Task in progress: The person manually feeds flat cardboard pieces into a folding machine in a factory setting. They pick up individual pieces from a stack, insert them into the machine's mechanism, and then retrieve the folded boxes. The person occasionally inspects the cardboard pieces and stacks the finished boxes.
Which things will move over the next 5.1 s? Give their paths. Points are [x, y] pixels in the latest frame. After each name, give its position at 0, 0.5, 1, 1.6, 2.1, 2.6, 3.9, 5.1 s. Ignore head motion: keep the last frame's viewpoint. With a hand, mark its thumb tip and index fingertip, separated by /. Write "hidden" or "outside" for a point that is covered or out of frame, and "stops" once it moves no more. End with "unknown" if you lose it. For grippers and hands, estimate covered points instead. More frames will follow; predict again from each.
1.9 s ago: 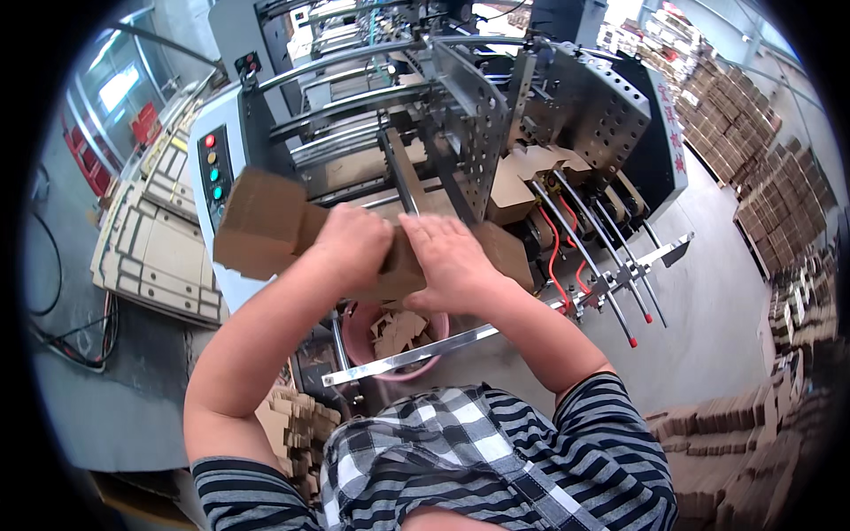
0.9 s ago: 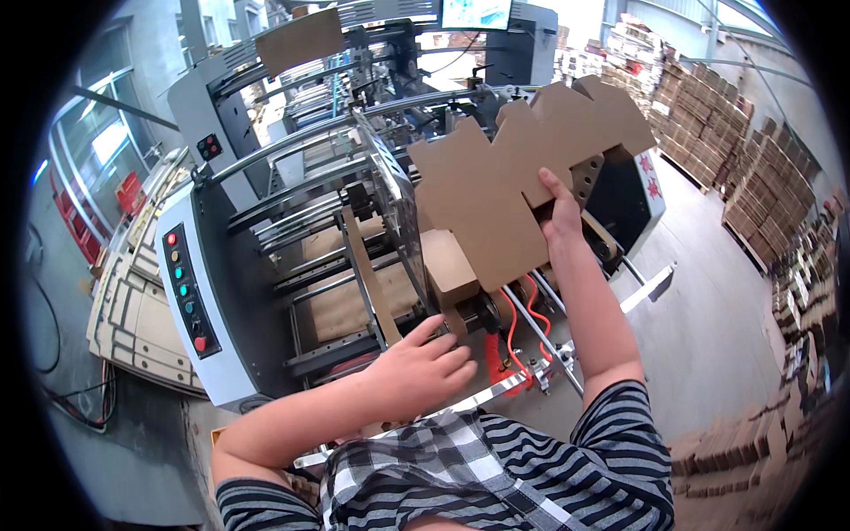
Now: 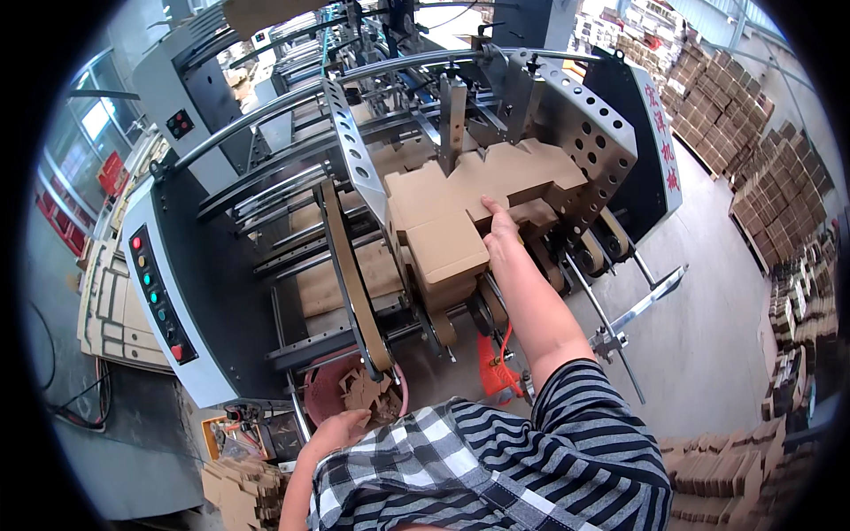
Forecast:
stack of die-cut cardboard blanks: [478, 189] [478, 208] [477, 219] [481, 222] [478, 222] [473, 223] [470, 215] hidden
left hand: [365, 437]/[367, 412] [367, 425]/[370, 406] [362, 436]/[362, 418] [368, 435]/[366, 421] [367, 441]/[366, 424] [370, 435]/[370, 417] [369, 455]/[367, 436] outside/[341, 530]
right hand: [482, 196]/[483, 197] [488, 219]/[486, 228] [565, 197]/[568, 219] [566, 189]/[558, 206] [565, 189]/[558, 203] [559, 196]/[552, 212] [540, 221]/[542, 233] unknown

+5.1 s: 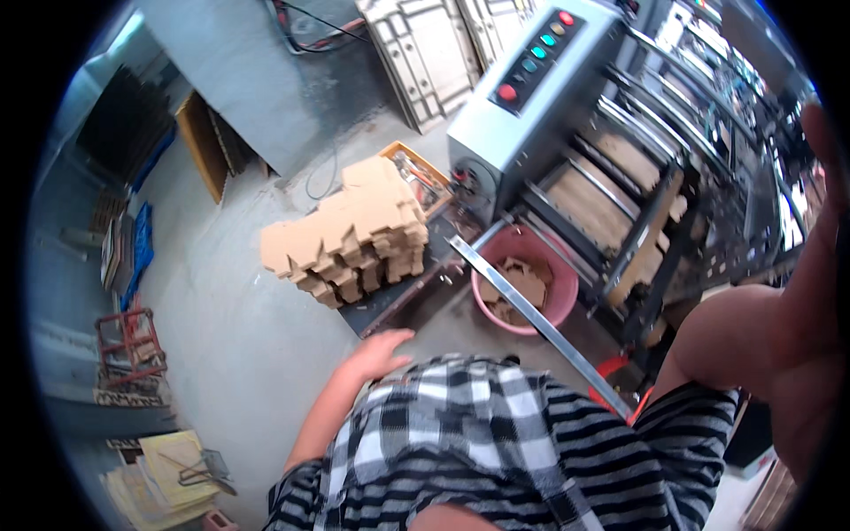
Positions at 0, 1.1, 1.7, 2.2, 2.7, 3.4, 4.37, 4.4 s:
stack of die-cut cardboard blanks: [345, 223] [345, 223] [340, 237] [335, 237] [332, 229] stops
left hand: [406, 364]/[409, 338] [268, 288]/[257, 288] [281, 260]/[284, 266] [278, 268]/[268, 266] [282, 284]/[250, 257] [284, 291]/[258, 258] [323, 257]/[301, 210] [326, 255]/[304, 210]

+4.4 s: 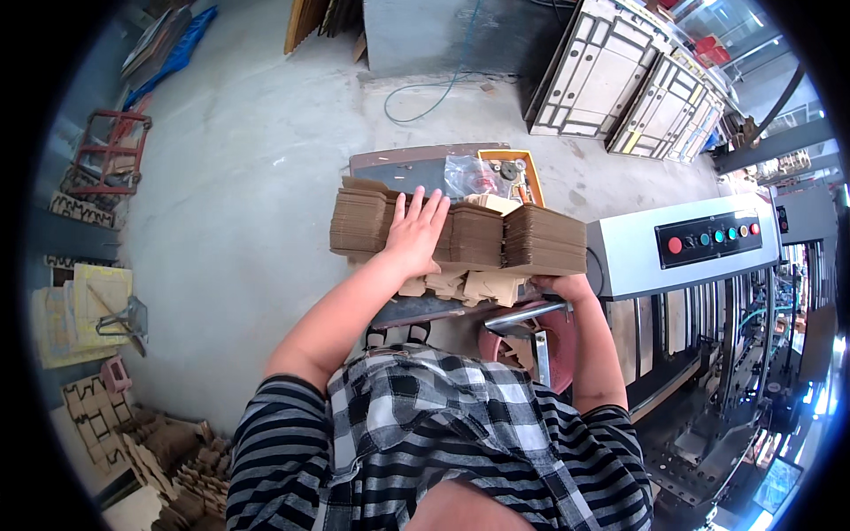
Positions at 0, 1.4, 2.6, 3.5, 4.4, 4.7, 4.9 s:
stack of die-cut cardboard blanks: [457, 234] [470, 233] [470, 234] [473, 236] stops
left hand: [434, 268]/[446, 199] [454, 259]/[457, 203] [457, 254]/[459, 200] [455, 245]/[458, 202] stops
right hand: [534, 281]/[536, 257] [507, 260]/[509, 255] [508, 266]/[512, 264] [593, 279]/[593, 277] [523, 230]/[526, 227] [609, 279]/[611, 280] [549, 258]/[551, 259]

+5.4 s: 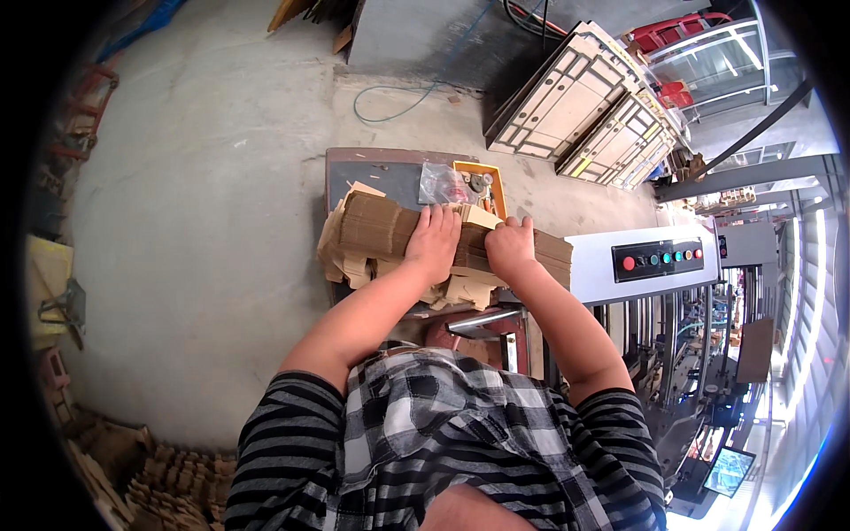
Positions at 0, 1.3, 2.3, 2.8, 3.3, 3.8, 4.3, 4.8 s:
stack of die-cut cardboard blanks: [460, 243] [450, 243] [445, 241] [458, 238] [451, 239] [451, 246] [436, 246] [434, 246]
left hand: [444, 254]/[453, 212] [438, 267]/[448, 213] [431, 268]/[441, 205] unknown
right hand: [496, 249]/[497, 247] [512, 291]/[519, 265] [545, 297]/[574, 247] [521, 287]/[548, 241] [522, 286]/[544, 246] [530, 288]/[542, 253] [504, 294]/[512, 253] [500, 295]/[506, 267]

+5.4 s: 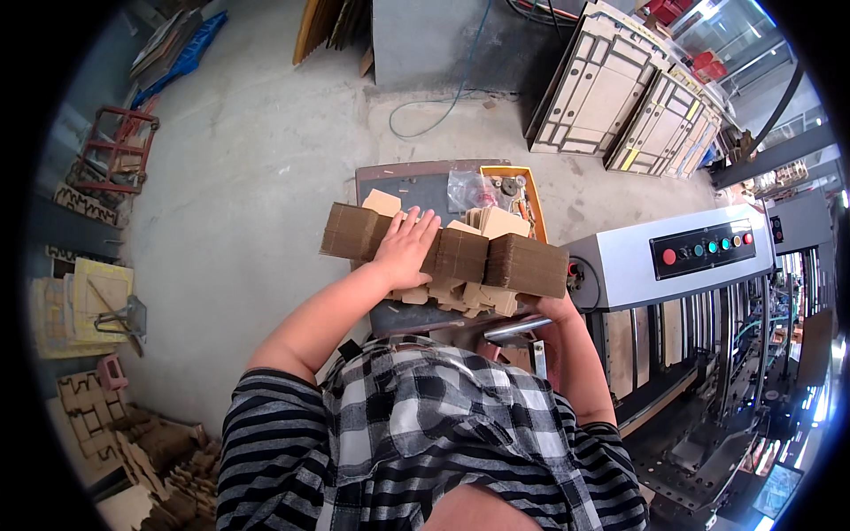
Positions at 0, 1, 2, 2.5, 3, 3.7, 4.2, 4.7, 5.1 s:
stack of die-cut cardboard blanks: [445, 252] [457, 246] [627, 424] [644, 518] outside [680, 521] [658, 500] [649, 495] [642, 487]
left hand: [425, 278]/[436, 219] [431, 266]/[451, 215] [482, 434]/[539, 364] [588, 504]/[650, 476] [617, 500]/[653, 479] [608, 487]/[637, 471] [586, 474]/[613, 462] [587, 469]/[609, 457] [580, 460]/[600, 448]
right hand: [518, 300]/[524, 275] [477, 266]/[483, 220] [599, 465]/[623, 427] outside/[644, 515] outside outside/[675, 526] [656, 505]/[652, 498] [644, 500]/[638, 496] outside/[617, 530]

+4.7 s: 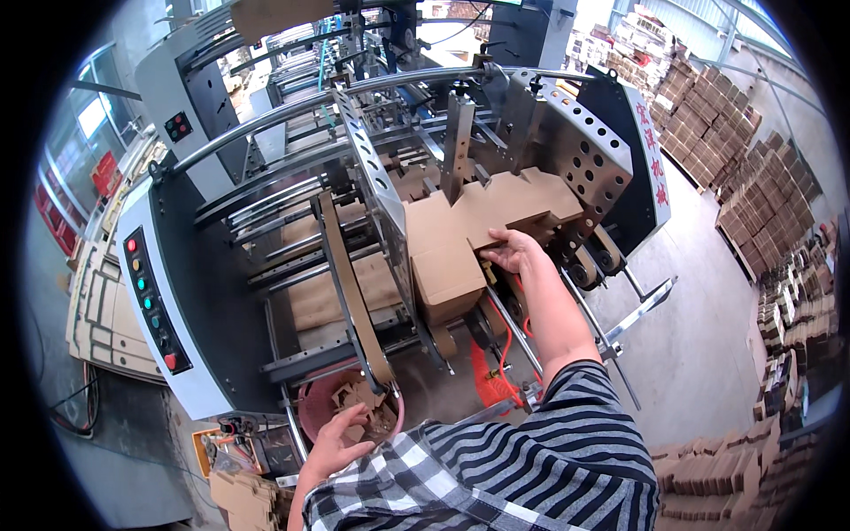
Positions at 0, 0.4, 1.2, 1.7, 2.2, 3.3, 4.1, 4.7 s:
stack of die-cut cardboard blanks: [483, 220] [477, 228] [476, 240] [472, 240] [470, 240] [477, 228] [475, 235] [468, 237]
left hand: [373, 448]/[363, 406] [372, 446]/[364, 408] [366, 447]/[361, 411] [377, 439]/[373, 406] [384, 436]/[379, 403] [383, 441]/[376, 411] [384, 441]/[376, 414] [403, 399]/[403, 369]
right hand: [489, 230]/[488, 235] [553, 216]/[554, 236] [563, 201]/[551, 210] [552, 208]/[543, 230] [525, 201]/[523, 232] [524, 204]/[527, 206] [508, 218]/[518, 219] [500, 278]/[507, 267]

